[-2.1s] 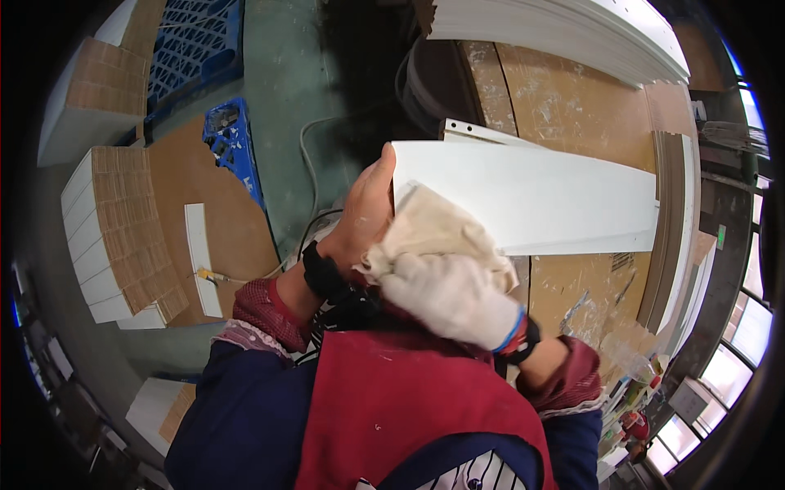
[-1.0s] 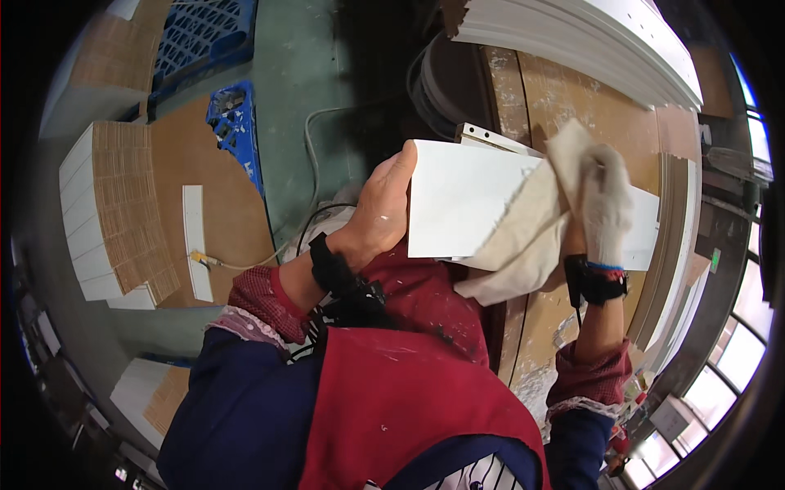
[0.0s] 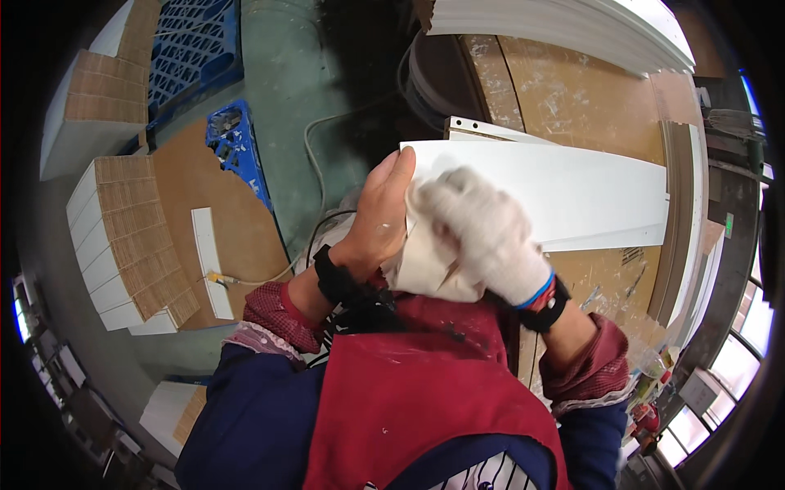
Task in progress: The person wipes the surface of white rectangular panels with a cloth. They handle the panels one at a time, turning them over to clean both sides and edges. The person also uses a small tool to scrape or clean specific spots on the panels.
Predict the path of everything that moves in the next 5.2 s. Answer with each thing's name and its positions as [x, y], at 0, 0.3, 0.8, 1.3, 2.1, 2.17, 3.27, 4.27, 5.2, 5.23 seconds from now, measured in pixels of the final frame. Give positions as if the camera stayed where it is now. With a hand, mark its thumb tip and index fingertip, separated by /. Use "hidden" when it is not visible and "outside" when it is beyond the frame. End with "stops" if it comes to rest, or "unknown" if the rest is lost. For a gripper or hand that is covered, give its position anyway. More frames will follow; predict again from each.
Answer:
white rectangular panel: [546, 198] [546, 199] [514, 185] [582, 196] [531, 178] [553, 188] [553, 188] [558, 196] [589, 191] [588, 186]
cream wiping cloth: [429, 251] [418, 229] [541, 188] [505, 224] [538, 220] [555, 233] [631, 221] [431, 280] [626, 299] [626, 299]
left hand: [407, 150]/[439, 154] [403, 150]/[437, 154] [410, 154]/[438, 156] [418, 152]/[444, 157] [412, 176]/[418, 171] [405, 173]/[412, 163] [377, 163]/[390, 155] [350, 165]/[382, 162] [423, 204]/[454, 189] [423, 196]/[452, 179]
right hand: [450, 205]/[445, 191] [445, 211]/[438, 193] [605, 178]/[610, 150] [481, 217]/[490, 167] [542, 207]/[554, 163] [575, 197]/[592, 161] [664, 218]/[663, 217] [451, 303]/[438, 284] [587, 267]/[595, 253] [580, 260]/[583, 248]

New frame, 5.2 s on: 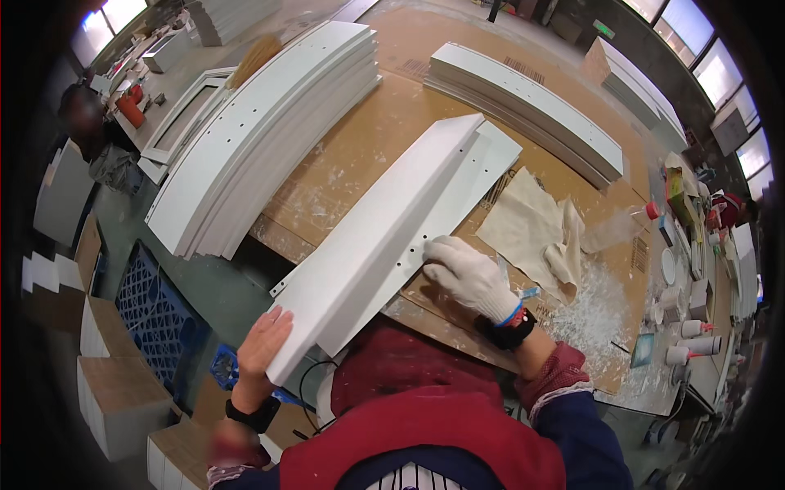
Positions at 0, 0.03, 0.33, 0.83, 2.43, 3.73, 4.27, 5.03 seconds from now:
white rectangular panel: [374, 233] [367, 233] [301, 209] [351, 232] [234, 118] stops
white rectangular panel: [423, 239] [423, 239] [423, 239] [423, 239] [393, 225] [424, 230] [420, 245] [423, 254]
cream wiping cloth: [534, 230] [534, 230] [534, 230] [534, 230] [534, 230] [381, 232] [484, 118] [406, 168]
left hand: [288, 346]/[291, 327] [281, 343]/[283, 325] [198, 293]/[210, 273] [234, 317]/[257, 296] [237, 310]/[244, 307] [342, 351]/[338, 332] stops
right hand: [441, 267]/[437, 251] [429, 271]/[425, 260] [412, 270]/[408, 258] [412, 215]/[392, 212] [422, 174]/[421, 168] [382, 252]/[371, 241] [484, 138]/[481, 132] [405, 207]/[399, 203]

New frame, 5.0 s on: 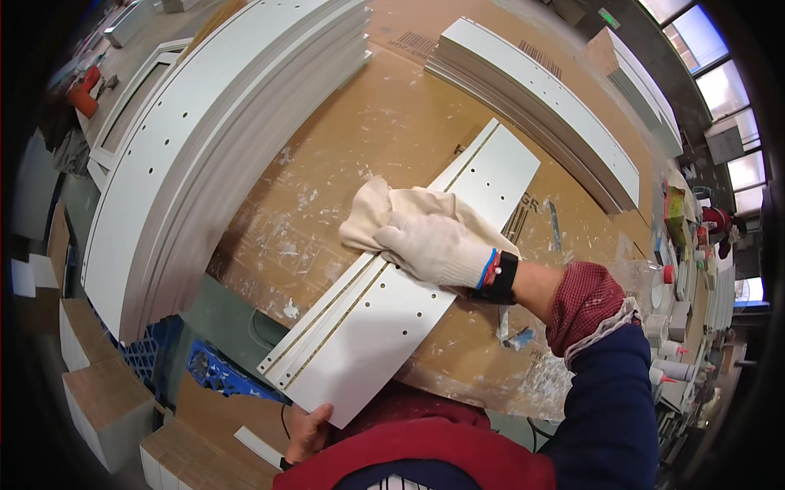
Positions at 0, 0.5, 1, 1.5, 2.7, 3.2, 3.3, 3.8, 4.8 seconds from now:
white rectangular panel: [411, 288] [402, 288] [398, 296] [405, 298] [414, 294] [390, 295] [383, 297] [382, 297] [400, 295]
cream wiping cloth: [405, 214] [481, 138] [288, 361] [512, 287] [562, 241] stops
thin metal scraper blade: [503, 322] [503, 322] [503, 322] hidden [492, 311] [524, 267] [506, 226] [481, 133] [443, 160]
left hand: [329, 405]/[318, 375] [332, 405]/[325, 374] [334, 396]/[328, 371] [327, 393]/[358, 390] [363, 413]/[370, 385] [316, 420]/[311, 387] [306, 415]/[303, 388] [305, 410]/[290, 384] [326, 412]/[322, 389]
right hand: [397, 248]/[388, 240] [468, 134]/[472, 124] [284, 402]/[273, 404] [516, 287]/[517, 255] [495, 315]/[506, 310] [527, 269]/[531, 263] [517, 235]/[520, 229] [492, 139]/[491, 132] [457, 170]/[449, 157]

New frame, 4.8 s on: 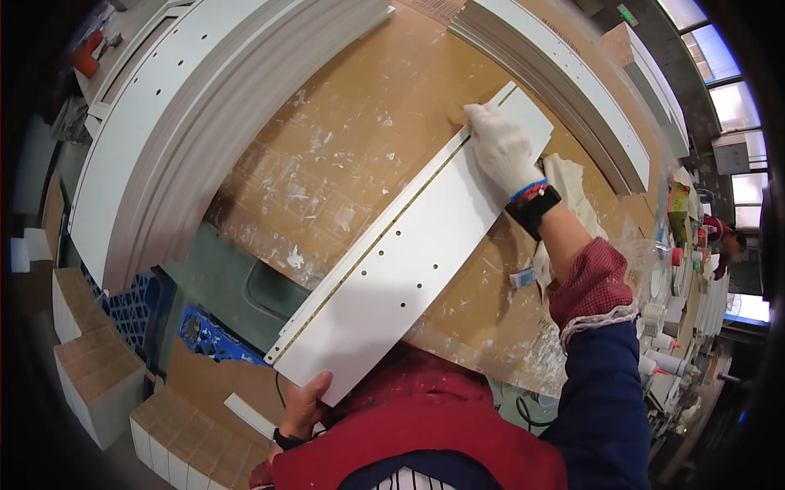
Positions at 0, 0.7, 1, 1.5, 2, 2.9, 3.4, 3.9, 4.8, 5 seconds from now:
white rectangular panel: [411, 251] [408, 253] [395, 277] [399, 271] [408, 270] [404, 265] [401, 278] [403, 274] [413, 214] [403, 217]
thin metal scraper blade: [466, 113] [398, 183] [361, 224] [318, 270] [297, 305] [301, 295] hidden hidden [389, 232] [498, 104]
left hand: [327, 374]/[323, 350] [349, 372]/[337, 336] [359, 370]/[356, 339] [361, 369]/[352, 334] [362, 369]/[354, 336] [367, 377]/[367, 349] [366, 383]/[369, 372] [361, 389]/[360, 370] [314, 381]/[322, 380] [306, 386]/[311, 382]
right hand: [478, 126]/[470, 113] [305, 347]/[294, 339] [379, 234]/[379, 223] [346, 280]/[332, 256] [321, 314]/[298, 300] [342, 299]/[313, 282] [303, 392]/[293, 387] [331, 393]/[307, 385] [411, 249]/[395, 237] [509, 121]/[506, 117]

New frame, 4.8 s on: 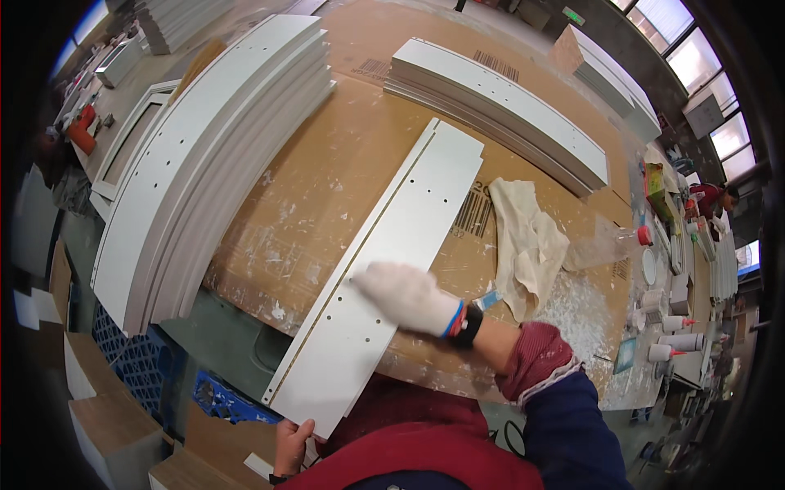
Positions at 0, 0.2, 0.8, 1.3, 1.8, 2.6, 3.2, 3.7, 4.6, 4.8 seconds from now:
white rectangular panel: [380, 263] [380, 261] [375, 273] [376, 268] [382, 264] [377, 267] [374, 260] [372, 278] [372, 297] [365, 301]
thin metal scraper blade: [352, 281] [435, 148] [455, 172] [469, 158] [432, 199] [446, 122] [431, 120] [407, 183] [345, 357] [367, 347]
left hand: [310, 421]/[319, 420] [305, 427]/[310, 424] [291, 436]/[297, 435] [293, 435]/[298, 437] [311, 419]/[316, 415] [324, 419]/[325, 408] [328, 417]/[331, 411] [339, 410]/[333, 401] [302, 394]/[313, 401] [302, 383]/[315, 392]
right hand: [372, 292]/[358, 284] [449, 161]/[448, 157] [465, 186]/[461, 177] [486, 171]/[480, 160] [449, 212]/[449, 211] [456, 128]/[455, 128] [437, 133]/[435, 129] [318, 371]/[316, 366] [367, 367]/[370, 361] [360, 417]/[360, 415]

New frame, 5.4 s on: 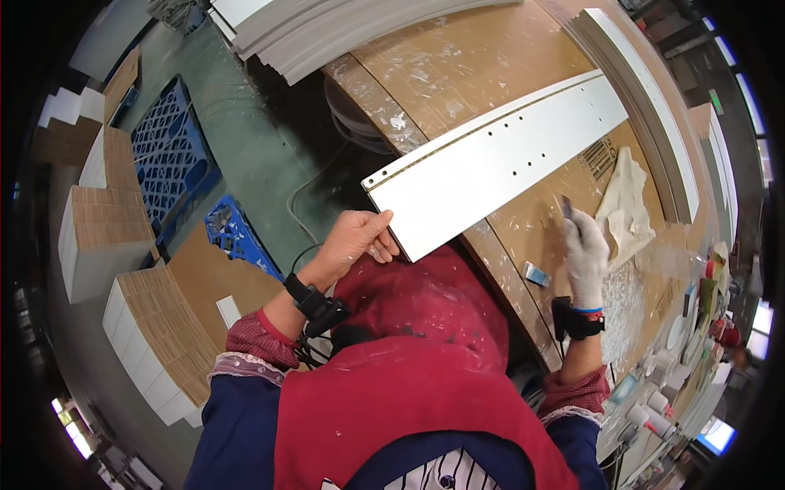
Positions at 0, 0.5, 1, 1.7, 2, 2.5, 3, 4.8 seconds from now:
white rectangular panel: [509, 149] [523, 147] [516, 149] [522, 145] [524, 142] [524, 144] [523, 144] [540, 170]
thin metal scraper blade: [567, 208] [585, 230] stops
small blue and white tool: [536, 274] [541, 269] [502, 236] [371, 173] [371, 183] [372, 188] [362, 177] [471, 263]
left hand: [389, 210]/[387, 240] [391, 221]/[378, 264] [417, 251]/[400, 285] [434, 255]/[415, 284] [435, 253]/[415, 284] [435, 252]/[415, 284] [436, 253]/[415, 284] [379, 289]/[413, 214]
right hand: [566, 225]/[570, 213] [533, 280]/[549, 257] [498, 248]/[505, 221] [387, 181]/[367, 163] [393, 179]/[366, 166] [389, 181]/[359, 166] [377, 170]/[355, 159] [477, 253]/[467, 251]

